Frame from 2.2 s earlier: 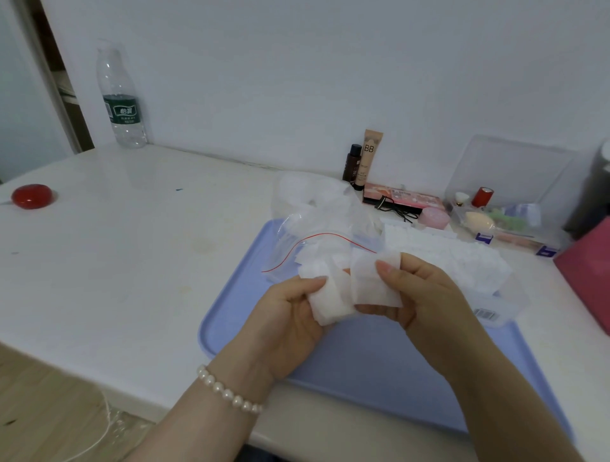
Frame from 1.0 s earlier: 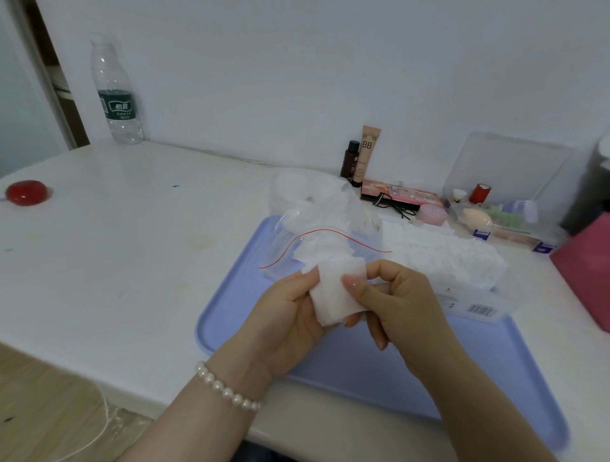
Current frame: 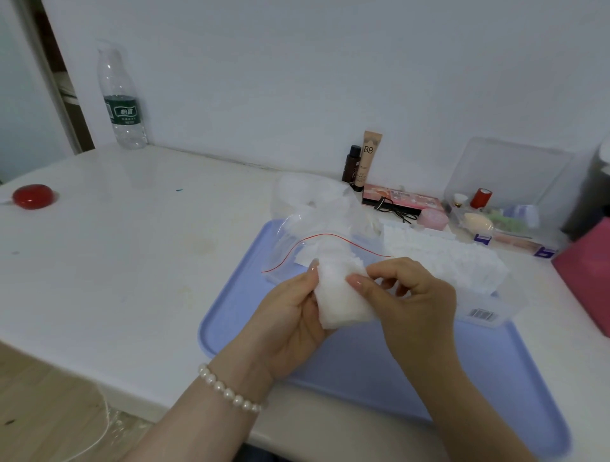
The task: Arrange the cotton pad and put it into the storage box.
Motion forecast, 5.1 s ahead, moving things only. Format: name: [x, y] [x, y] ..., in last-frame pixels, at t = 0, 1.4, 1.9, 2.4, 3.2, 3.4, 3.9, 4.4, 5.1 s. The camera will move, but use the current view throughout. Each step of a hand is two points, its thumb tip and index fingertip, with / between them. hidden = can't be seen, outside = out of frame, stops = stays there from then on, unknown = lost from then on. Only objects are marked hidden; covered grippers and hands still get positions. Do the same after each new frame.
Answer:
stack of white cotton pads: [341, 293] [351, 291] [347, 292] [340, 300] [431, 317] [483, 314] [513, 262] hidden hidden
left hand: [320, 262]/[356, 266] [316, 273]/[332, 268] [323, 274]/[345, 275] [325, 278]/[347, 276] [409, 349]/[408, 258] [469, 350]/[456, 259] [471, 289]/[478, 278] [456, 281]/[458, 286] [460, 277]/[470, 244]
right hand: [344, 279]/[364, 282] [379, 265]/[392, 266] [364, 266]/[369, 271] [347, 280]/[360, 286] [400, 295]/[446, 311] [471, 312]/[486, 308] [500, 259]/[540, 265] [473, 282]/[489, 273] [474, 277]/[465, 278]

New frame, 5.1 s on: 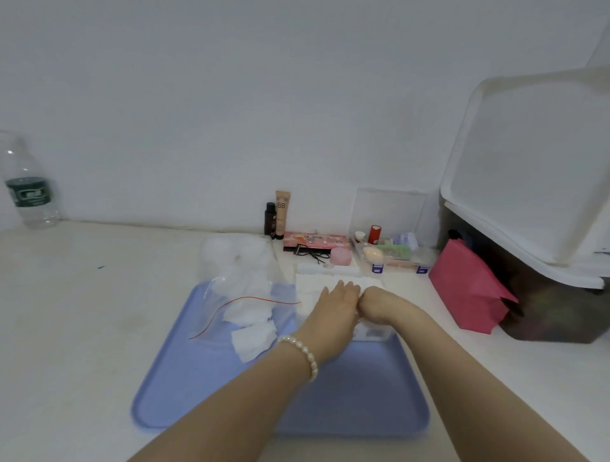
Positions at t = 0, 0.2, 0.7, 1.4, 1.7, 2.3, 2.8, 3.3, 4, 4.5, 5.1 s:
stack of white cotton pads: [254, 340] [254, 340] [251, 344] [220, 351] [227, 343] [234, 353] [227, 351] [248, 328] [255, 332] [258, 339] [264, 338]
left hand: [352, 308]/[356, 280] [326, 318]/[326, 324] [254, 347]/[247, 341] [196, 361]/[195, 366] [210, 359]/[209, 350] [217, 347]/[227, 349] [226, 357]/[231, 335] [226, 327]/[254, 313] [241, 335]/[264, 319] [233, 327]/[275, 323] [246, 336]/[269, 323]
right hand: [363, 305]/[361, 305] [358, 280]/[364, 292] [255, 319]/[249, 310] [258, 323]/[257, 319] [276, 330]/[277, 335] [273, 350]/[264, 349] [280, 320]/[278, 322] [252, 347]/[261, 337] [258, 335]/[273, 316] [276, 339]/[278, 355] [309, 317]/[309, 310]

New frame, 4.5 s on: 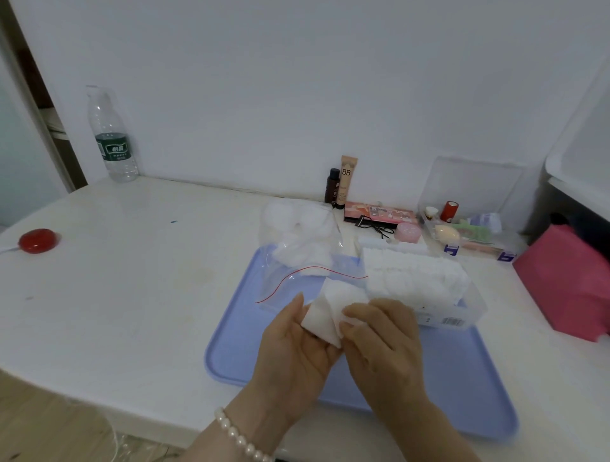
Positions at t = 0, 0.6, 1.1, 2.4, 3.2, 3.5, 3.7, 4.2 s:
stack of white cotton pads: [333, 311] [337, 310] [342, 315] [341, 318] [348, 312] [346, 313] [339, 316] [330, 334]
left hand: [307, 294]/[349, 296] [319, 306]/[340, 295] [317, 298]/[352, 300] [341, 337]/[354, 307] [347, 323]/[358, 296] [345, 323]/[361, 298] [340, 323]/[350, 304] [330, 319]/[353, 319]
right hand: [349, 313]/[350, 330] [393, 296]/[389, 288] [351, 304]/[362, 306] [354, 318]/[353, 295] [360, 315]/[362, 303] [364, 312]/[356, 304] [361, 331]/[343, 317] [322, 300]/[329, 312]

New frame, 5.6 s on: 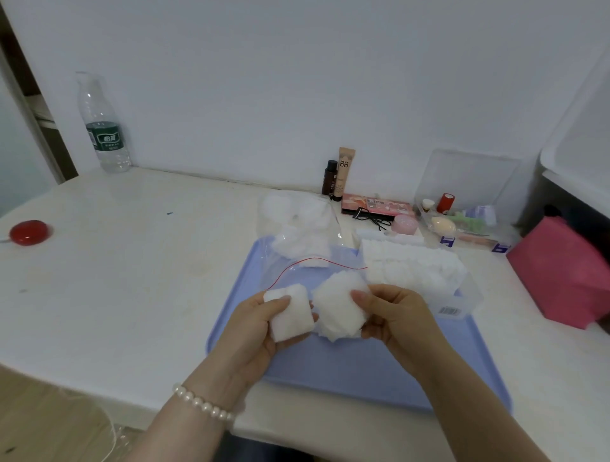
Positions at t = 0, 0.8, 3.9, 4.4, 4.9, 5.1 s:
stack of white cotton pads: [290, 312] [303, 318] [288, 318] [312, 325] [324, 320] [334, 324]
left hand: [290, 298]/[300, 293] [302, 305]/[317, 301] [282, 305]/[295, 298] [306, 309]/[319, 304] [331, 308]/[340, 297] [343, 323]/[346, 302]
right hand: [351, 296]/[346, 300] [341, 286]/[334, 300] [302, 264]/[294, 268] [361, 292]/[375, 295] [347, 316]/[361, 298] [350, 305]/[348, 313]

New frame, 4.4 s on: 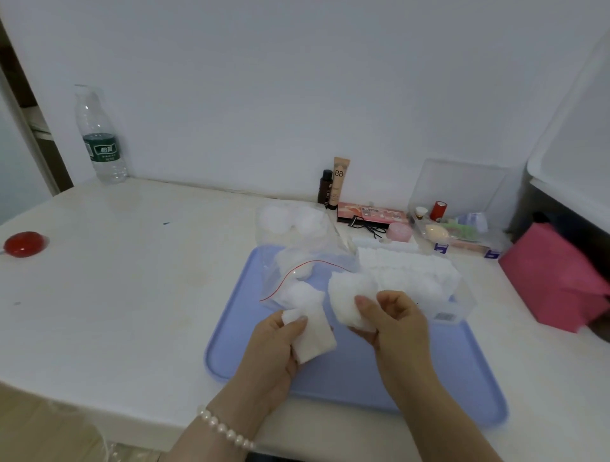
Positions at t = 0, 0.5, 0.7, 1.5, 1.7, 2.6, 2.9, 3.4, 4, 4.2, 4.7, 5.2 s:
stack of white cotton pads: [311, 333] [323, 328] [333, 331] [325, 318] [325, 316] [323, 321] [325, 316] [322, 321] [318, 326] [316, 321] [318, 313] [322, 318]
single white cotton pad: hidden hidden hidden hidden hidden hidden hidden hidden [353, 304] [388, 319] [380, 358] [384, 332]
left hand: [304, 317]/[317, 312] [330, 316]/[338, 304] [341, 331]/[343, 309] [316, 313]/[326, 297] [316, 311]/[326, 296] [330, 306]/[329, 300] [334, 345]/[329, 301] [322, 328]/[332, 307] [326, 329]/[324, 308] [322, 326]/[322, 300] [320, 318]/[326, 296] [325, 324]/[327, 302]
right hand: [359, 299]/[372, 303] [345, 324]/[359, 305] [348, 312]/[346, 321] [359, 326]/[358, 324] [364, 329]/[358, 328] [344, 302]/[368, 330] [350, 300]/[364, 320] [352, 305]/[366, 330] [356, 305]/[355, 321] [400, 316]/[396, 312] [341, 343]/[331, 316] [347, 322]/[363, 315]

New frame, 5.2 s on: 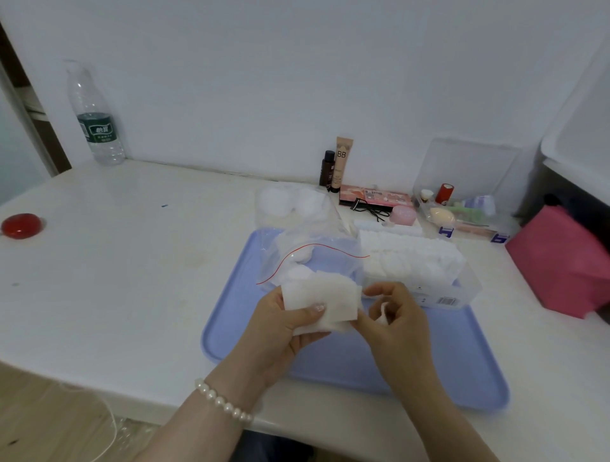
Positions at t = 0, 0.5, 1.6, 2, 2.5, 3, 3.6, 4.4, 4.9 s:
stack of white cotton pads: [320, 301] [322, 305] [330, 305] [327, 306] [327, 312] [321, 309] [328, 307] [333, 310] [333, 313]
single white cotton pad: [383, 315] [382, 336] [378, 354] [364, 357] [376, 347] [371, 363] [442, 342] [385, 343] [385, 346]
left hand: [323, 307]/[325, 285] [330, 320]/[323, 291] [325, 307]/[338, 288] [336, 314]/[339, 292] [335, 322]/[339, 293] [328, 301]/[336, 289] [320, 289]/[332, 283] [333, 307]/[345, 291] [336, 329]/[346, 299]
right hand: [345, 306]/[362, 298] [352, 281]/[344, 316] [345, 302]/[343, 302] [339, 305]/[353, 309] [341, 311]/[361, 300] [347, 316]/[355, 329] [406, 278]/[408, 300] [354, 294]/[367, 302] [350, 299]/[370, 301]

